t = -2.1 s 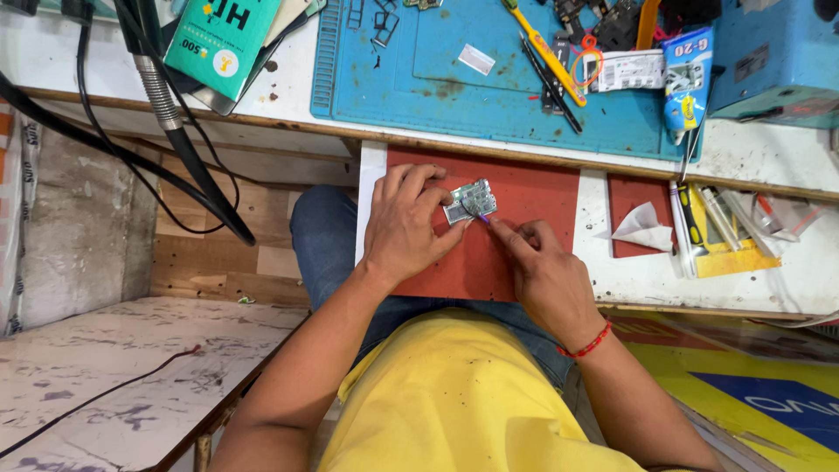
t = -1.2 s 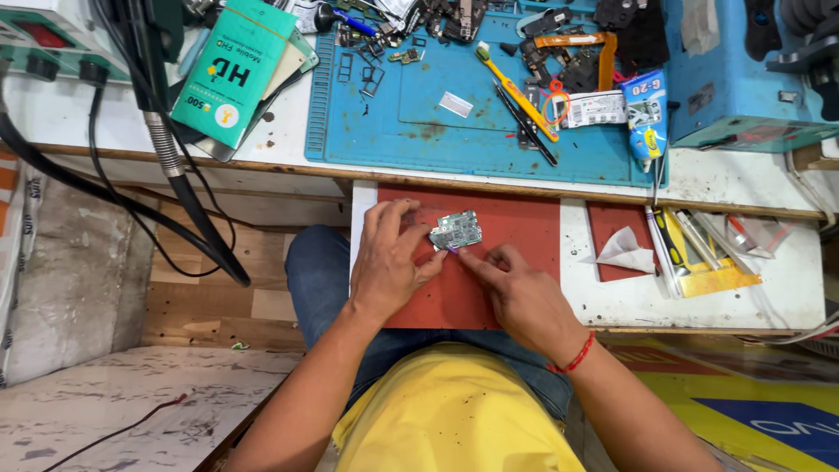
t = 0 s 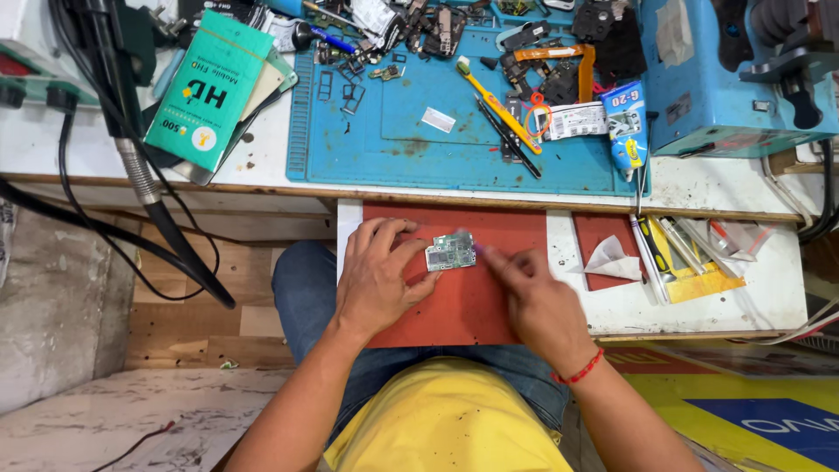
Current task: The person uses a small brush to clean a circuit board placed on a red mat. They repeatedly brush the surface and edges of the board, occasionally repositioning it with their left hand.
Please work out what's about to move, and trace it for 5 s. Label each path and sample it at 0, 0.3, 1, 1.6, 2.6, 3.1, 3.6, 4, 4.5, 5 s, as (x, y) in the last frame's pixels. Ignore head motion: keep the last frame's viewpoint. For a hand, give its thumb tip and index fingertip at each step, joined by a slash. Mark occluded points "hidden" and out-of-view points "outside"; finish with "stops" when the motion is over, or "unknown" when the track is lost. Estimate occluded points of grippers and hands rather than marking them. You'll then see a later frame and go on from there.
purple and mint toothbrush: (481, 250) (475, 256) (450, 264) (483, 244) (458, 267) (448, 269) (471, 259) (457, 274) (476, 258) (477, 241)
right hand: (514, 286)/(488, 253) (504, 289)/(472, 257) (490, 295)/(452, 263) (511, 281)/(486, 245) (496, 298)/(460, 265) (486, 297)/(452, 266) (505, 292)/(475, 256) (494, 305)/(464, 270) (507, 299)/(479, 260) (508, 281)/(484, 243)

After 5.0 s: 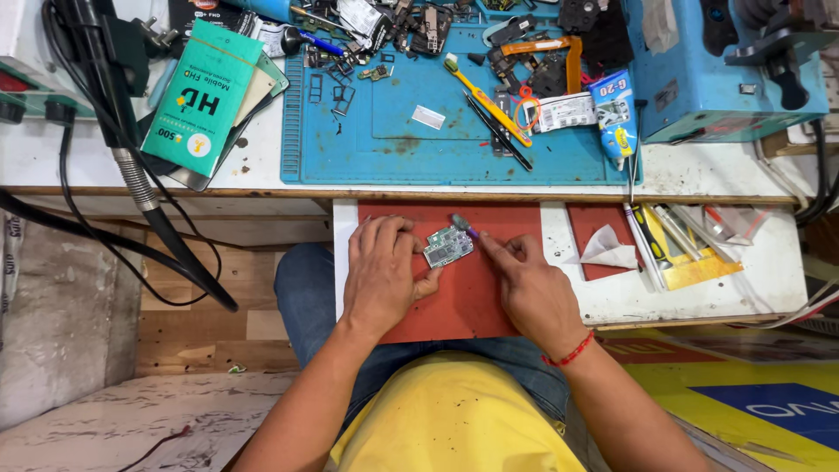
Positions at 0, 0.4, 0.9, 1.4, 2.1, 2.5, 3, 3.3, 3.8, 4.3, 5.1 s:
purple and mint toothbrush: (476, 236) (461, 261) (452, 256) (469, 245) (466, 244) (455, 261) (447, 257) (453, 260) (452, 258) (454, 257) (478, 235)
left hand: (436, 271)/(417, 247) (433, 268)/(414, 246) (430, 260)/(418, 232) (443, 263)/(428, 226) (436, 262)/(419, 233) (435, 263)/(419, 232) (437, 260)/(417, 226) (437, 258)/(417, 220) (442, 264)/(424, 225) (434, 264)/(420, 234) (440, 269)/(426, 235)
right hand: (508, 275)/(483, 238) (499, 291)/(466, 258) (490, 285)/(460, 251) (501, 274)/(471, 238) (495, 274)/(467, 242) (489, 287)/(457, 252) (487, 287)/(451, 251) (487, 280)/(450, 245) (492, 283)/(455, 248) (492, 288)/(459, 254) (508, 273)/(484, 239)

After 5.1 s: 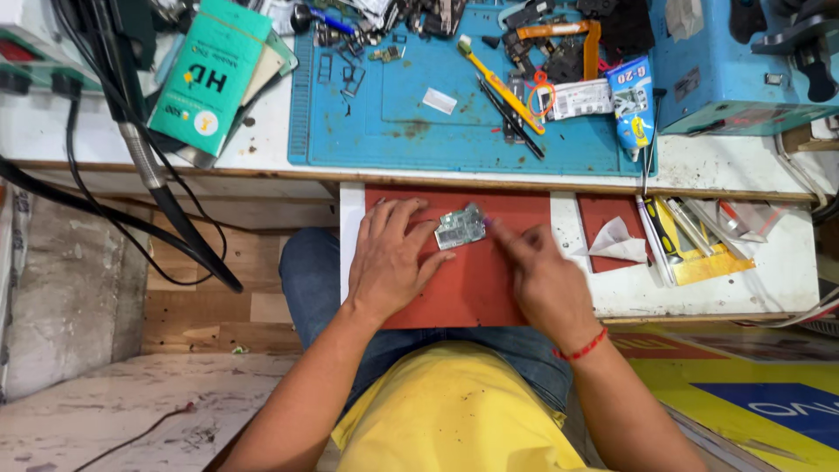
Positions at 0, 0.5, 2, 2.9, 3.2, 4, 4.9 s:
purple and mint toothbrush: (489, 224) (487, 234) (468, 245) (484, 226) (489, 232) (477, 242) (465, 257)
left hand: (449, 258)/(436, 222) (448, 257)/(438, 223) (441, 256)/(434, 230) (442, 260)/(427, 235) (442, 263)/(426, 237) (440, 253)/(425, 237) (445, 256)/(426, 219)
right hand: (519, 264)/(495, 229) (517, 265)/(491, 233) (506, 275)/(471, 240) (515, 267)/(490, 229) (523, 270)/(497, 227) (511, 273)/(479, 235) (498, 280)/(463, 243)

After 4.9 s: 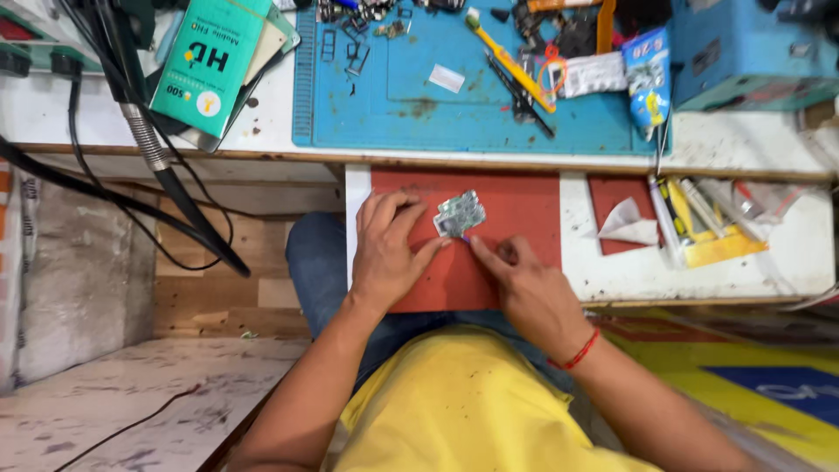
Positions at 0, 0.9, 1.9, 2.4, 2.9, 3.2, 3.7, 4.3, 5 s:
small green circuit board: (460, 214) (462, 192) (453, 206) (451, 207) (451, 210) (456, 207) (461, 205) stops
purple and mint toothbrush: (467, 240) (456, 214) (464, 230) (497, 243) stops
blue-handled soldering iron: outside outside outside outside outside outside (727, 196) hidden hidden
left hand: (445, 239)/(425, 201) (446, 231)/(425, 195) (439, 238)/(428, 203) (438, 238)/(450, 222) (442, 240)/(451, 227) (446, 238)/(454, 223) (450, 236)/(458, 218) stops
right hand: (500, 262)/(464, 225) (500, 259)/(467, 224) (501, 255)/(467, 224) (360, 31)/(355, 6) outside (410, 36)/(413, 41) (757, 264)/(760, 261) outside (750, 201)/(775, 187)

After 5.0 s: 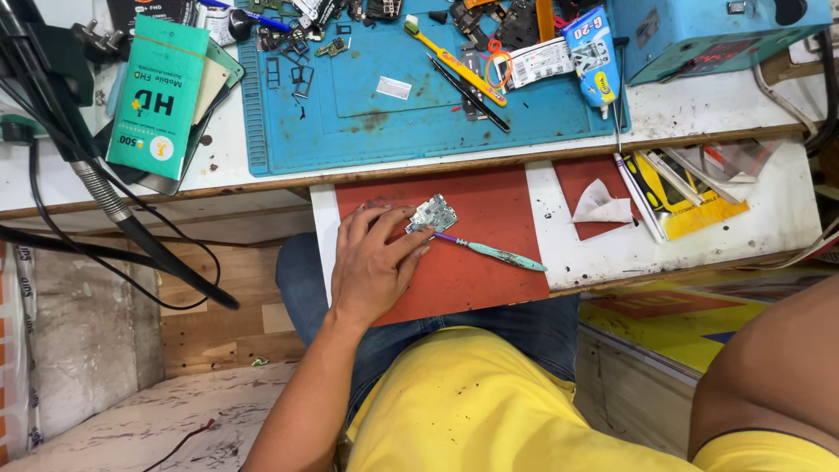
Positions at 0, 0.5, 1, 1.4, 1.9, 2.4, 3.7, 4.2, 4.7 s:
small green circuit board: (433, 216) (426, 221) (429, 220) (425, 222) (424, 220) (422, 214) (427, 234) (422, 241) (422, 229)
purple and mint toothbrush: (480, 248) (466, 251) (440, 242) (436, 238) (440, 240) (465, 214) (465, 225) stops
left hand: (424, 250)/(429, 232) (414, 255)/(401, 217) (418, 251)/(399, 227) (416, 253)/(397, 231) (413, 252)/(394, 232) (412, 244)/(397, 217) (417, 254)/(399, 222) (414, 262)/(395, 230) (420, 255)/(392, 230)
right hand: (715, 182)/(737, 164) (474, 248)/(477, 232) (488, 255)/(453, 225) (483, 257)/(444, 226) (491, 258)/(450, 225) (503, 248)/(468, 214) (491, 262)/(455, 233) (487, 272)/(452, 242) (483, 270)/(451, 240)

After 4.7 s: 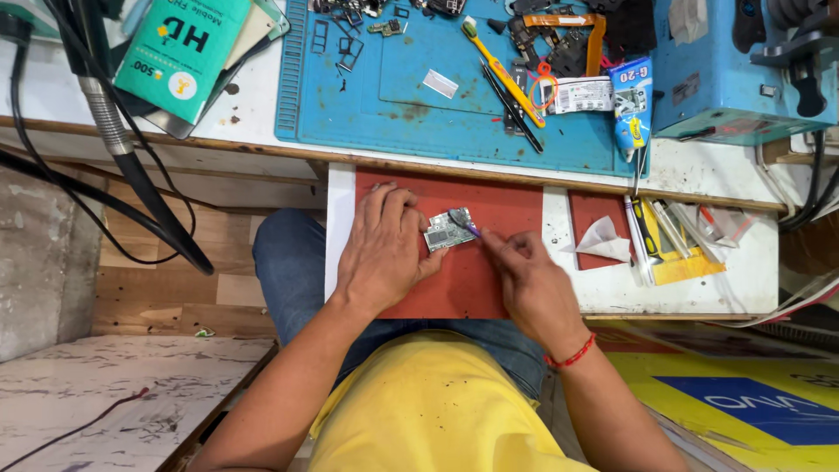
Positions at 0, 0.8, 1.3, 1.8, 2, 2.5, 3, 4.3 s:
small green circuit board: (448, 229) (457, 228) (455, 231) (458, 239) (457, 230) (456, 233) (458, 221) (464, 218)
purple and mint toothbrush: (477, 233) (458, 249) (459, 252) (455, 255) (458, 252) (453, 254) (462, 239) (464, 242)
left hand: (441, 254)/(419, 224) (441, 251)/(428, 221) (434, 252)/(426, 225) (434, 257)/(430, 221) (433, 254)/(429, 214) (431, 254)/(426, 232) (432, 249)/(425, 225) (443, 243)/(435, 218)
right hand: (500, 280)/(475, 245) (506, 277)/(473, 239) (498, 279)/(464, 240) (489, 276)/(457, 243) (496, 279)/(463, 244) (494, 273)/(466, 241) (501, 278)/(477, 240) (508, 273)/(482, 235)

